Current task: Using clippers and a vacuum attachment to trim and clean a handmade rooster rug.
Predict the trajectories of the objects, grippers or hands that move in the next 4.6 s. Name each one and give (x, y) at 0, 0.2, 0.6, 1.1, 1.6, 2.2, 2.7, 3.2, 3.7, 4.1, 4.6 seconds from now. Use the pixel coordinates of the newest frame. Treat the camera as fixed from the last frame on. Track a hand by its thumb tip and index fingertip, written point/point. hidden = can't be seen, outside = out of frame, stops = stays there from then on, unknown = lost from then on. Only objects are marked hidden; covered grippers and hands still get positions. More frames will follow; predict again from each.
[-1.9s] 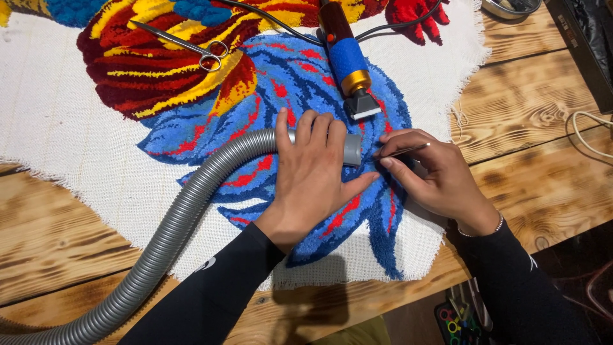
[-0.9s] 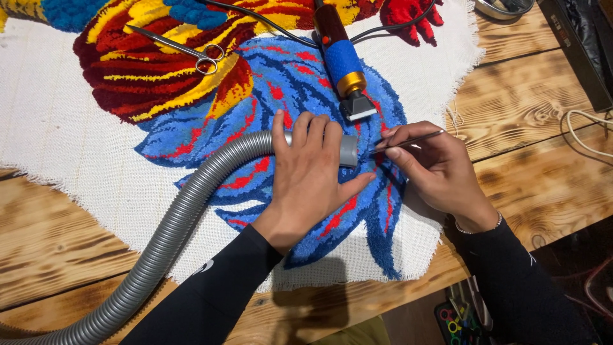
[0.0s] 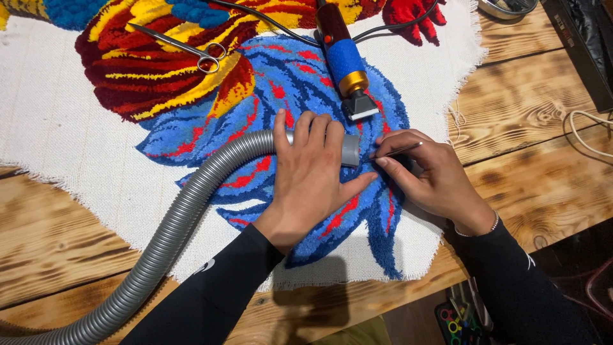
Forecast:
grey vacuum nozzle with ribbed hose: (350, 150) (348, 150) (349, 150) (350, 149) (350, 150) (349, 149) (350, 148) (352, 147) (367, 202) (363, 178) (363, 164)
metal tweezers: (397, 151) (409, 142) (397, 150) (401, 147) (405, 145) (410, 142) (402, 149) (422, 138) (475, 104) (476, 110) (436, 147)
left hand: (373, 179)/(337, 138) (373, 179)/(337, 134) (373, 179)/(337, 137) (374, 179)/(338, 135) (374, 177)/(337, 136) (372, 177)/(337, 134) (370, 181)/(337, 138) (368, 182)/(342, 130) (352, 214)/(377, 195) (347, 191)/(361, 166) (349, 177)/(359, 149)
right hand: (382, 163)/(382, 154) (393, 153)/(394, 143) (381, 165)/(380, 152) (385, 162)/(382, 151) (388, 160)/(385, 150) (393, 153)/(393, 144) (385, 163)/(387, 151) (404, 149)/(407, 138) (453, 109)/(457, 97) (464, 105)/(454, 105) (379, 86)/(395, 69)

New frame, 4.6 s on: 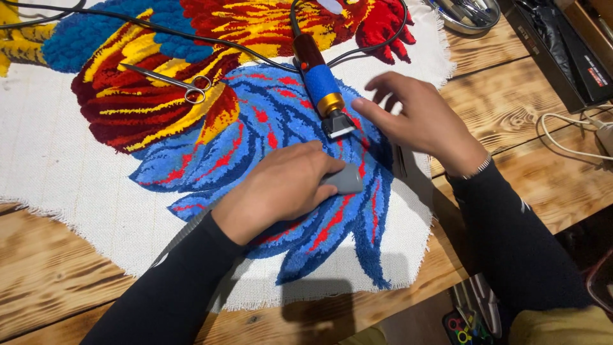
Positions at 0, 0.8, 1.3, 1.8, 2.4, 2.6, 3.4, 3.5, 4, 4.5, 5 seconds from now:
grey vacuum nozzle with ribbed hose: (345, 179) (337, 170) (335, 165) (337, 165) (338, 166) (338, 167) (338, 170) (337, 171) (334, 173) stops
maroon electric clippers with blue grip: (319, 79) (420, 58) (399, 71) (402, 89) (400, 92) (400, 93) (399, 96) (396, 98) (401, 95) (391, 107) (391, 100)
left hand: (333, 192)/(341, 166) (321, 182)/(336, 155) (321, 177)/(332, 151) (321, 177)/(334, 150) (323, 176)/(337, 151) (323, 177)/(339, 153) (322, 180)/(341, 156) (322, 180)/(340, 156) (316, 181)/(335, 158) stops
right hand: (355, 108)/(370, 91) (416, 26)/(401, 45) (382, 98)/(383, 83) (385, 114)/(390, 91) (383, 121)/(386, 89) (382, 125)/(383, 94) (382, 128)/(385, 94) (380, 130)/(381, 97) (380, 129)/(386, 97) (375, 140)/(376, 107) (370, 131)/(375, 98)

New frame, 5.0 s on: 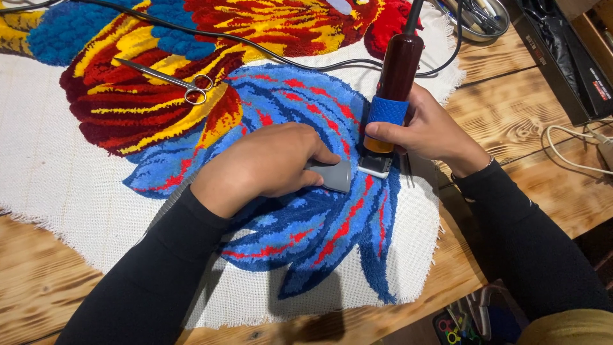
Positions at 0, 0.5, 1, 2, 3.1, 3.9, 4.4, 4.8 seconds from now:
grey vacuum nozzle with ribbed hose: (334, 176) (333, 177) (331, 180) (331, 182) (329, 183) (323, 187) stops
maroon electric clippers with blue grip: (393, 102) (381, 113) (381, 107) (379, 116) (376, 122) (377, 127) stops
left hand: (318, 185)/(332, 161) (316, 186)/(334, 160) (315, 187)/(334, 163) (314, 189)/(331, 166) (312, 190)/(333, 166) (306, 192)/(329, 170) stops
right hand: (371, 132)/(375, 99) (362, 138)/(364, 114) (361, 136)/(363, 105) (357, 143)/(360, 114) (354, 146)/(358, 120) (352, 152)/(359, 124) (352, 158)/(356, 129) (352, 156)/(358, 123)

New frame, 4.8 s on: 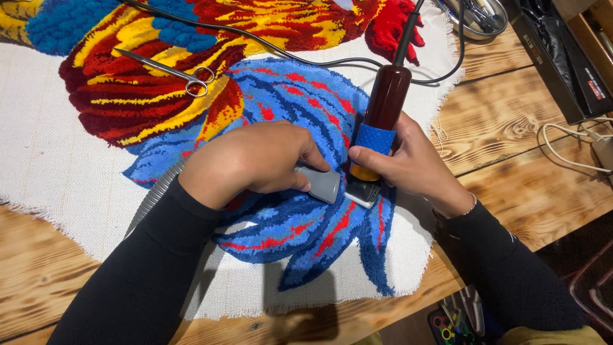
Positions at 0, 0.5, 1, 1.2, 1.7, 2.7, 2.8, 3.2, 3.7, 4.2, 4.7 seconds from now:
grey vacuum nozzle with ribbed hose: (323, 184) (322, 185) (352, 168) (348, 189) (352, 184) (344, 192) (343, 181) (354, 168) (347, 186) (306, 200) (304, 204)
maroon electric clippers with blue grip: (379, 129) (370, 140) (449, 93) (452, 94) (453, 89) (451, 88) (452, 88) (455, 87) (439, 92) (404, 116) (392, 125)
left hand: (308, 191)/(330, 169) (308, 190)/(328, 169) (336, 173)/(346, 151) (327, 191)/(344, 174) (335, 190)/(347, 179) (328, 202)/(335, 184) (327, 183)/(327, 174) (341, 182)/(340, 167) (331, 193)/(347, 177) (293, 216)/(303, 185) (293, 225)/(295, 198)
right hand: (354, 153)/(361, 120) (347, 163)/(352, 130) (426, 100)/(433, 91) (432, 98)/(439, 91) (436, 90)/(436, 91) (443, 85)/(433, 88) (443, 85)/(430, 90) (449, 78)/(433, 84) (427, 87)/(418, 92) (383, 136)/(386, 114) (369, 153)/(375, 122)

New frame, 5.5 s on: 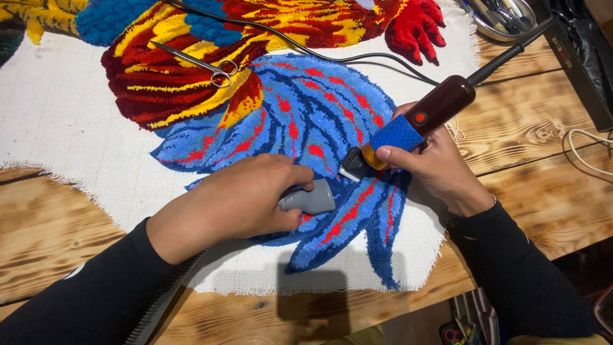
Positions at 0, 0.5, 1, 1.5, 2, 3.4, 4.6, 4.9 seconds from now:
grey vacuum nozzle with ribbed hose: (313, 198) (310, 201) (306, 204) (343, 187) (336, 190) (322, 195) (314, 196) (313, 198)
maroon electric clippers with blue grip: (410, 126) (405, 133) (400, 139) (435, 112) (422, 100) (382, 115) (373, 127) (383, 121)
left hand: (295, 219)/(307, 191) (289, 225)/(306, 193) (286, 226)/(304, 195) (325, 201)/(342, 175) (315, 197)/(336, 177) (300, 203)/(327, 180) (291, 207)/(323, 186) (291, 209)/(320, 186)
right hand: (381, 153)/(392, 121) (373, 160)/(388, 131) (371, 164)/(385, 135) (408, 117)/(412, 112) (399, 120)/(410, 91) (360, 142)/(366, 102) (351, 155)/(356, 115) (357, 150)/(365, 107)

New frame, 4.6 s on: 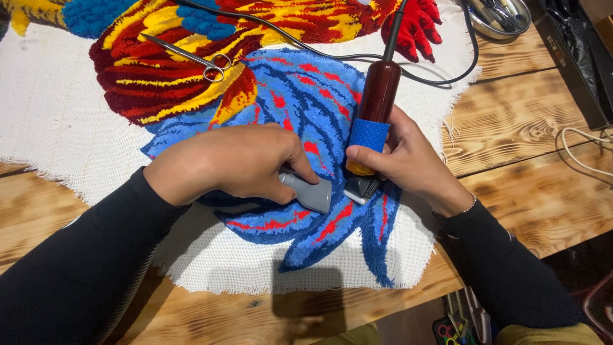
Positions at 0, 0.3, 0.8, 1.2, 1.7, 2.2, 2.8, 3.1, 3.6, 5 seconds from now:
grey vacuum nozzle with ribbed hose: (312, 194) (311, 196) (310, 196) (342, 170) (350, 164) (357, 155) (341, 171) (344, 167) (345, 166) (365, 136)
maroon electric clippers with blue grip: (373, 126) (382, 119) (369, 132) (424, 93) (453, 83) (480, 78) (432, 95) (422, 96) (406, 98) (470, 75)
left hand: (290, 205)/(322, 183) (290, 206)/(319, 184) (288, 207)/(318, 186) (322, 178)/(341, 156) (329, 172)/(349, 151) (334, 164)/(358, 142) (316, 177)/(344, 156) (322, 175)/(345, 154) (322, 173)/(346, 153) (347, 149)/(360, 123)
right hand: (351, 153)/(355, 113) (356, 148)/(365, 105) (346, 160)/(353, 113) (397, 109)/(407, 90) (435, 90)/(440, 86) (470, 70)/(463, 76) (402, 105)/(420, 87) (388, 113)/(407, 85) (374, 116)/(390, 91) (438, 78)/(451, 79)

